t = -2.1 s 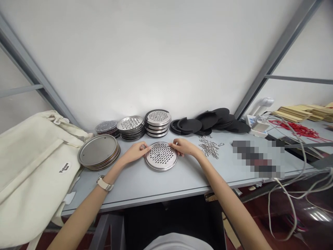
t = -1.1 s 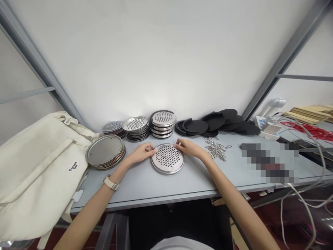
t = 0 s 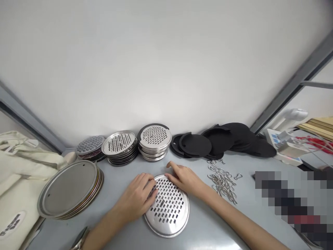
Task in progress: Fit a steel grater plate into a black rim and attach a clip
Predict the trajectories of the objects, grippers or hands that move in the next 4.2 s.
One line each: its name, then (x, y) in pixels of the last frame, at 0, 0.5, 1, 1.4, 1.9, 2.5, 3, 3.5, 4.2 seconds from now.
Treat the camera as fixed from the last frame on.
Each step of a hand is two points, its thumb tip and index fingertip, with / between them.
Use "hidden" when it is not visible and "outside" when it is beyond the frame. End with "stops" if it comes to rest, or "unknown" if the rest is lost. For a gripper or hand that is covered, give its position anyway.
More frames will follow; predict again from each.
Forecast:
round perforated steel grater plate: (166, 206) (166, 196) (168, 192) (168, 194) (168, 197) (176, 205) stops
round black rim holder: (196, 144) (196, 144) (196, 144) (196, 144) (195, 143) (195, 144) (195, 144) (194, 136) (137, 174)
left hand: (154, 190)/(157, 187) (154, 186)/(157, 174) (155, 183)/(157, 172) (153, 185)/(155, 173) (154, 185)/(155, 179) (159, 191)/(159, 186) (151, 182)/(154, 181) (148, 178)/(151, 176) (127, 165)/(129, 168)
right hand: (167, 174)/(167, 169) (168, 170)/(171, 170) (170, 170)/(173, 168) (171, 171)/(174, 168) (188, 152)/(189, 150) (189, 153)/(189, 154) (189, 153)/(191, 155) (189, 156)/(187, 150) (168, 183)/(170, 178)

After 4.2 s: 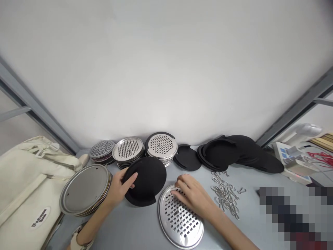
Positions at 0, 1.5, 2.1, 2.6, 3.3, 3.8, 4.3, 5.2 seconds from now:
round perforated steel grater plate: (181, 215) (179, 205) (176, 207) (175, 208) (169, 206) stops
round black rim holder: (145, 181) (159, 205) (161, 206) (161, 206) (163, 206) (163, 206) (164, 206) (164, 209)
left hand: (138, 174)/(138, 176) (151, 186)/(156, 178) (155, 189)/(158, 181) (158, 197)/(157, 179) (154, 187)/(159, 175) (156, 186)/(160, 176) (148, 220)/(157, 179) (152, 239)/(162, 181)
right hand: (174, 194)/(176, 188) (179, 183)/(183, 182) (179, 189)/(181, 183) (197, 226)/(180, 181) (186, 232)/(173, 182) (182, 233)/(171, 183) (187, 227)/(174, 181) (192, 234)/(173, 183)

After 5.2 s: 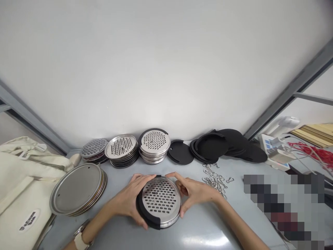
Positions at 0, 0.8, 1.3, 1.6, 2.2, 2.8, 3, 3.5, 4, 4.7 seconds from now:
round black rim holder: (158, 202) (156, 200) (155, 197) (154, 198) (155, 198) (154, 198) (150, 194) stops
small metal clip: hidden hidden hidden (221, 175) (211, 165) (174, 167) (166, 167) (163, 173) (162, 172) (165, 174)
left hand: (146, 231)/(156, 176) (147, 178)/(150, 180) (145, 177)/(145, 179) (146, 179)/(151, 175) (146, 182)/(152, 179) (172, 193)/(172, 189) (167, 184)/(166, 182) (162, 173)/(163, 173) (161, 172)/(161, 172) (163, 176)/(163, 176)
right hand: (184, 223)/(167, 177) (188, 179)/(194, 187) (222, 176)/(224, 172) (225, 177)/(222, 176) (211, 169)/(215, 172) (176, 170)/(178, 172) (169, 169)/(170, 171) (167, 175)/(165, 177) (167, 177)/(165, 177) (168, 173)/(166, 173)

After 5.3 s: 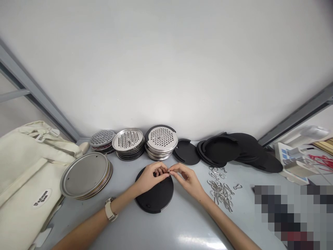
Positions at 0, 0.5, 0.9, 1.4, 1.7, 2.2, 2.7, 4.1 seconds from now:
right hand: (172, 173)/(170, 171) (171, 172)/(170, 173) (173, 172)/(172, 175) (174, 171)/(176, 174) (174, 173)/(174, 177) (172, 173)/(170, 175) (172, 173)/(170, 172) (170, 172)/(170, 177)

